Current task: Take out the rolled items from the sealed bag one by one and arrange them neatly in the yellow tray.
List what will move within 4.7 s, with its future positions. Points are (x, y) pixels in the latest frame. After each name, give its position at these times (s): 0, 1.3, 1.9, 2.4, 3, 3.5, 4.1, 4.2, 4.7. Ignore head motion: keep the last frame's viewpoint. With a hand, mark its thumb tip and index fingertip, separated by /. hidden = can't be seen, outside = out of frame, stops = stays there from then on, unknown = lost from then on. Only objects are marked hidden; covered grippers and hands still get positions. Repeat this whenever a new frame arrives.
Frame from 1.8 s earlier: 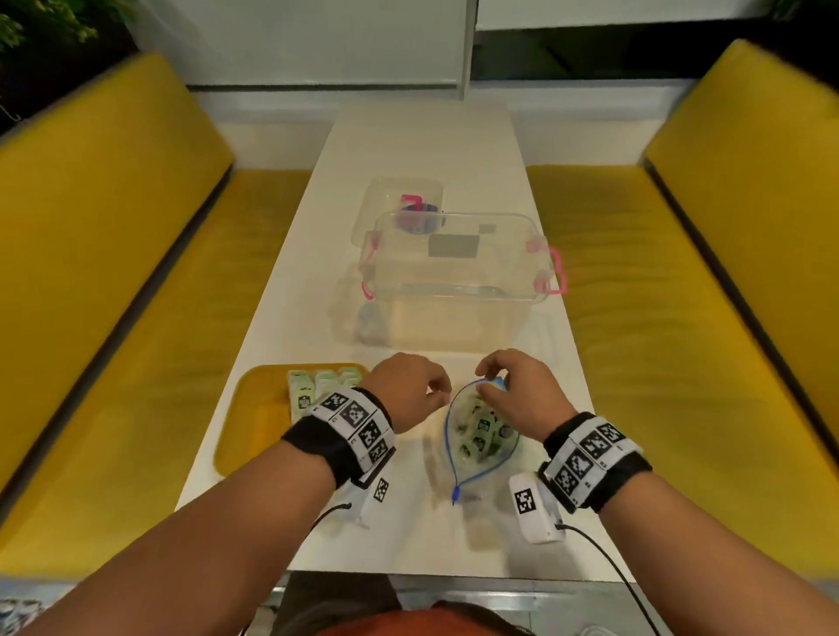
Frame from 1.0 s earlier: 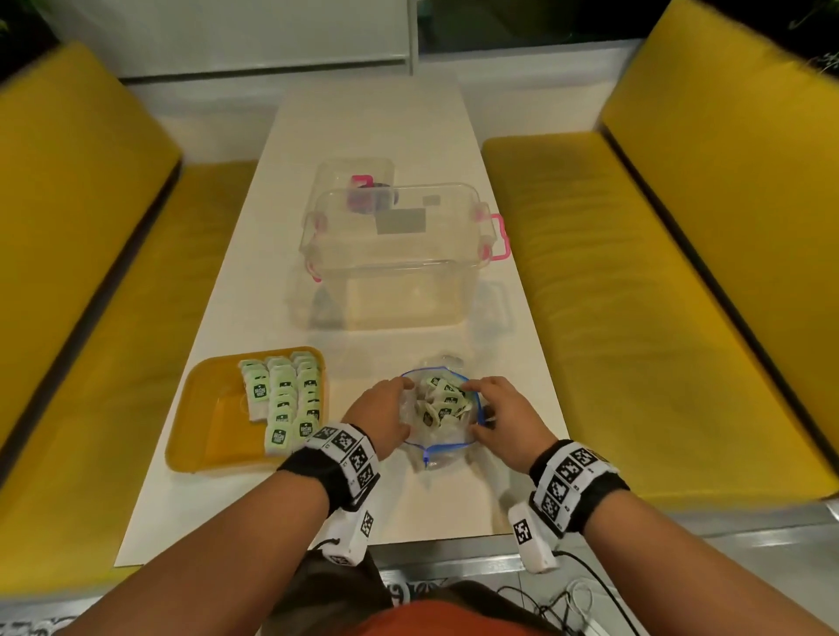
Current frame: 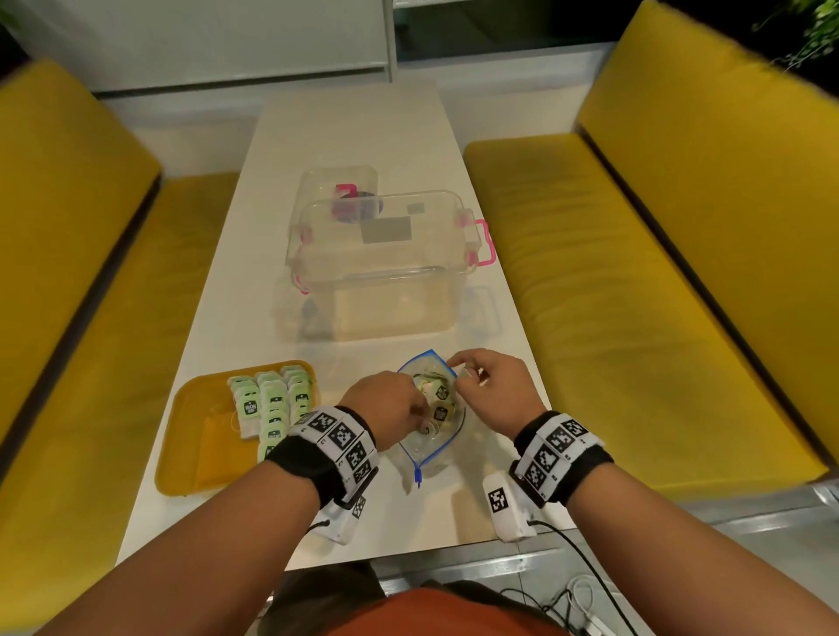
clear zip bag with blue seal: (433, 414) (402, 429) (339, 363) stops
pale green rolled packet: hidden (387, 355) (216, 374) (230, 418) (235, 417) (229, 403) (199, 406) stops
pale green rolled packet: hidden (423, 360) (333, 341) (310, 357) (301, 378) (292, 383) (283, 362) (283, 364) (208, 422)
left hand: (426, 415)/(429, 417) (394, 337)/(395, 338) (215, 360)/(224, 359) (230, 410)/(239, 404) (252, 453)/(220, 426) (246, 424)/(215, 410) (275, 349)/(275, 349) (273, 351)/(276, 351) (198, 401)/(206, 408)
right hand: (462, 381)/(469, 388) (389, 366)/(392, 367) (336, 347)/(338, 350) (311, 356)/(309, 359) (304, 379)/(304, 384) (294, 382)/(299, 390) (287, 378)/(293, 386) (287, 377)/(293, 386) (298, 391)/(306, 365)

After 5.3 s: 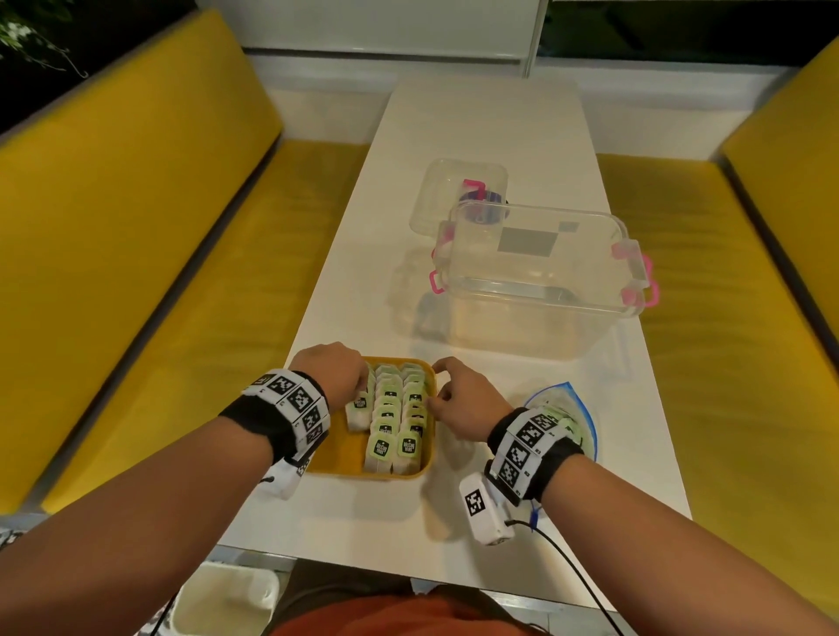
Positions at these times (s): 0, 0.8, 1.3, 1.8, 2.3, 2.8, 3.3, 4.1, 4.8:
clear zip bag with blue seal: (565, 418) (590, 478) (592, 480) (594, 485) (572, 481) (584, 495) (553, 517) stops
pale green rolled packet: hidden hidden hidden hidden hidden (566, 413) (509, 393) (361, 379) (360, 417)
pale green rolled packet: hidden hidden hidden hidden hidden (583, 440) (532, 421) (444, 390) (438, 376)
left hand: (351, 382)/(358, 388) (548, 434)/(558, 419) (520, 441)/(542, 410) (540, 432)/(550, 423) (548, 468)/(540, 454) (552, 399)/(555, 399) (504, 377)/(504, 371) (355, 362)/(355, 361) (354, 406)/(359, 397)
right hand: (425, 397)/(431, 369) (576, 440)/(573, 418) (596, 456)/(582, 424) (588, 444)/(587, 422) (561, 453)/(566, 449) (584, 423)/(585, 420) (546, 372)/(542, 376) (451, 373)/(438, 371) (445, 379)/(436, 371)

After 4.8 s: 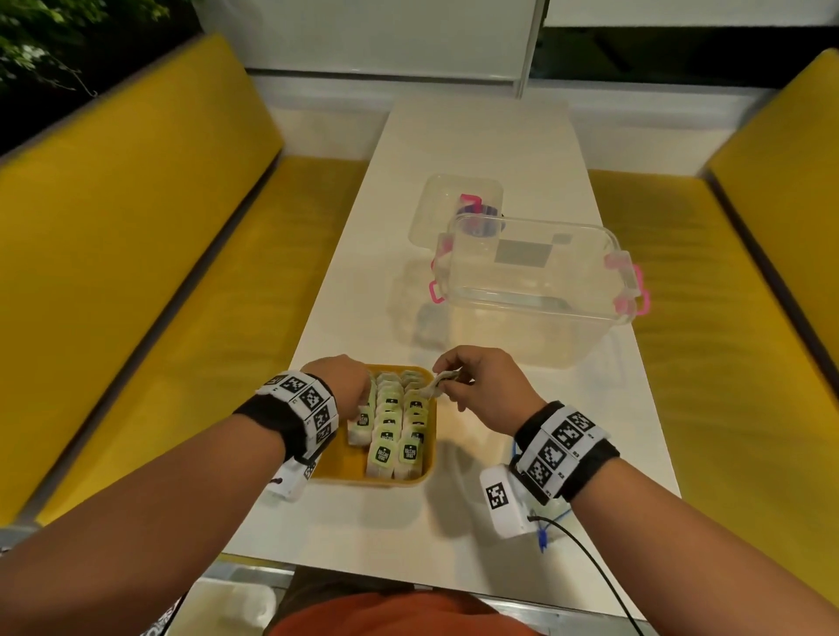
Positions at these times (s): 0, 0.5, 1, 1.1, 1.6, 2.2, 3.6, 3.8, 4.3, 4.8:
clear zip bag with blue seal: (548, 517) (548, 517) (548, 517) (548, 517) (548, 517) (548, 517) (575, 468) (567, 470) (560, 475) (564, 456)
pale green rolled packet: (439, 382) (430, 376) (408, 379) (386, 377) (357, 438) (361, 431) (372, 427) stops
left hand: (357, 413)/(361, 404) (428, 379)/(426, 371) (408, 369)/(408, 366) (386, 368)/(384, 366) (356, 429)/(357, 420) (366, 463)/(340, 427) (543, 441)/(554, 406) (528, 445)/(542, 419) (540, 419)/(552, 394) (579, 396)/(580, 393)
right hand: (446, 385)/(437, 377) (422, 382)/(439, 352) (413, 389)/(418, 390) (420, 387)/(425, 381) (432, 410)/(436, 382) (430, 411)/(432, 383) (594, 457)/(573, 414) (596, 459)/(571, 425) (580, 446)/(570, 422) (579, 429)/(583, 402)

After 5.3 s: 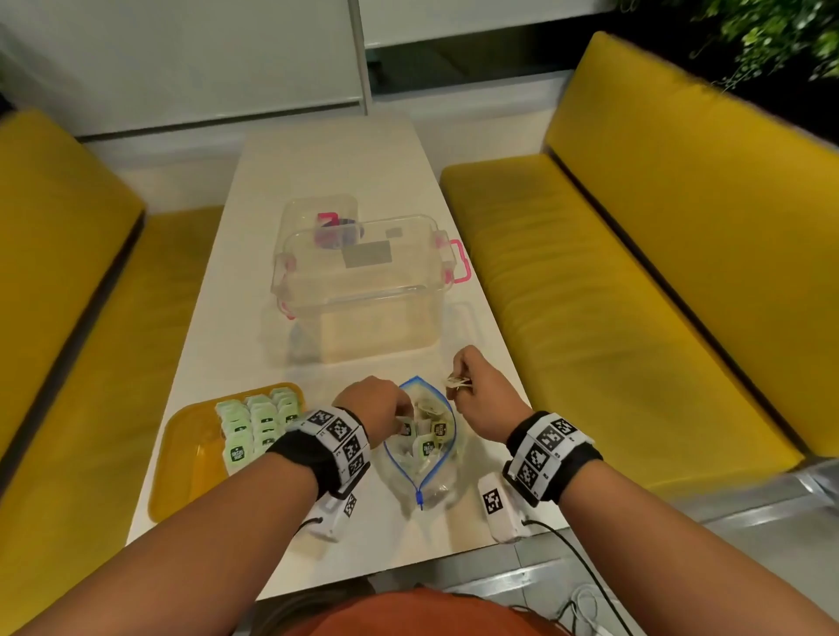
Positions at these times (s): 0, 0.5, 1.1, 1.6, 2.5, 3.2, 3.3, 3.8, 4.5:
pale green rolled packet: (458, 383) (432, 388) (366, 381) (313, 376) (242, 389) (205, 487) (210, 493) (223, 481) (237, 479)
pale green rolled packet: (405, 428) (410, 382) (284, 370) (221, 478) (230, 462) (230, 462) (230, 462) hidden hidden
left hand: (407, 424)/(410, 411) (409, 374)/(405, 376) (268, 358)/(276, 353) (208, 461)/(219, 463) (251, 387)/(250, 382) (207, 473)/(221, 469) (208, 482)/(226, 478) (227, 466)/(234, 456) (404, 426)/(409, 423)
right hand: (462, 389)/(457, 381) (400, 398)/(404, 393) (367, 366)/(364, 380) (330, 372)/(323, 386) (265, 405)/(266, 384) (288, 413)/(297, 385) (296, 414)/(298, 388) (297, 408)/(301, 389) (433, 428)/(433, 406)

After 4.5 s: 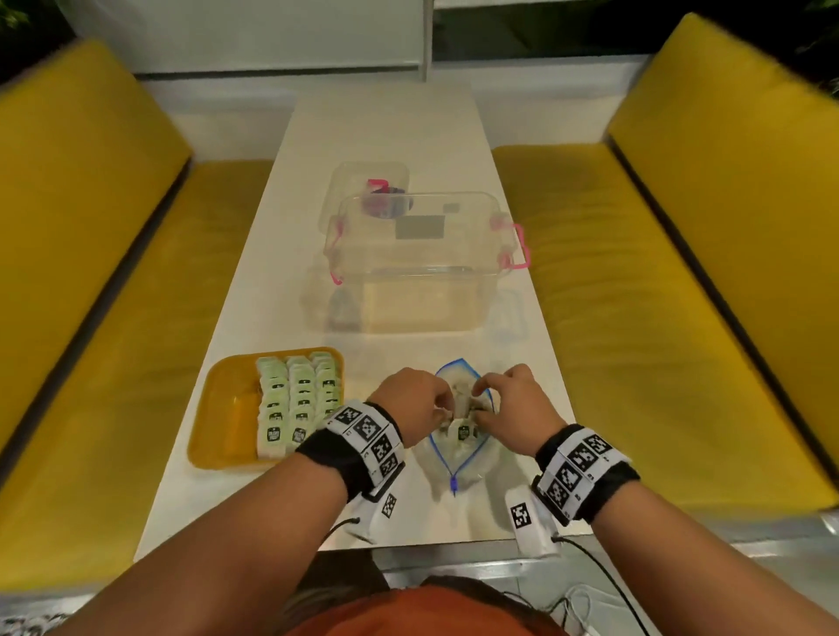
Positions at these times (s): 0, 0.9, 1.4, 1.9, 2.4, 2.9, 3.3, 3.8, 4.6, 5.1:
clear zip bag with blue seal: (459, 426) (474, 436) (472, 436) (473, 434) (468, 441) (446, 451) stops
pale green rolled packet: hidden (483, 404) (514, 396) (514, 386) (508, 390) (492, 373) (467, 360) (413, 341) (354, 330) (327, 340)
pale green rolled packet: hidden hidden hidden hidden hidden (464, 371) (435, 362) (371, 351) (247, 344) (238, 385)
left hand: (445, 408)/(450, 406) (481, 401)/(475, 398) (475, 406)/(475, 392) (471, 402)/(460, 403) (459, 386)/(461, 395) (459, 363)/(464, 363) (428, 341)/(439, 331) (369, 320)/(379, 321) (245, 323)/(243, 327) (223, 366)/(232, 373)
right hand: (472, 414)/(474, 392) (479, 434)/(481, 396) (499, 401)/(524, 410) (516, 395)/(491, 394) (506, 389)/(487, 397) (460, 380)/(458, 372) (431, 363)/(436, 376) (383, 362)/(380, 340) (347, 339)/(349, 330) (326, 343)/(325, 344)

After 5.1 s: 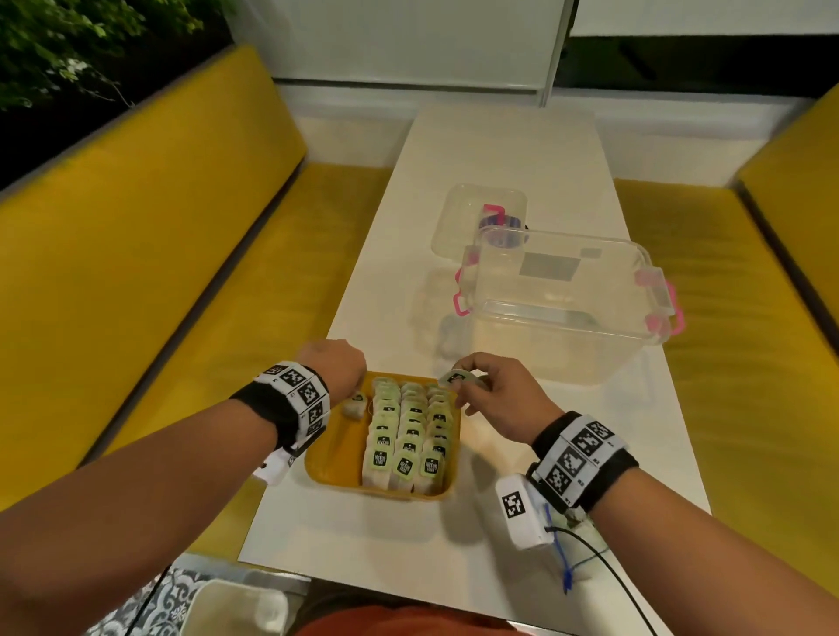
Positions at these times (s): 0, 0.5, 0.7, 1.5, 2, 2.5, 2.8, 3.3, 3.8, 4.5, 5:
clear zip bag with blue seal: (572, 540) (572, 540) (572, 540) (572, 540) (572, 540) (572, 540) (572, 540) (604, 497) (592, 495) (618, 523) (608, 516)
pale green rolled packet: (458, 379) (441, 371) (431, 368) (382, 361) (360, 403) (370, 399) stops
pale green rolled packet: (355, 404) (362, 390) (364, 387) (364, 387) hidden hidden hidden hidden hidden hidden hidden
pale green rolled packet: hidden hidden hidden hidden hidden hidden hidden hidden hidden (624, 462) (655, 455)
left hand: (343, 381)/(348, 388) (363, 364)/(356, 364) (411, 352)/(401, 348) (374, 342)/(376, 345) (347, 370)/(350, 384) (414, 355)/(393, 359) (559, 418)/(555, 420) (559, 455)/(585, 436) (552, 446)/(555, 445) (619, 466)/(610, 465) (640, 451)/(644, 446)
right hand: (456, 382)/(454, 383) (443, 378)/(444, 381) (433, 375)/(436, 380) (447, 393)/(466, 364) (454, 402)/(452, 389) (501, 383)/(488, 372) (599, 418)/(587, 411) (616, 494)/(603, 445) (622, 490)/(609, 464) (628, 464)/(622, 459) (633, 457)/(646, 461)

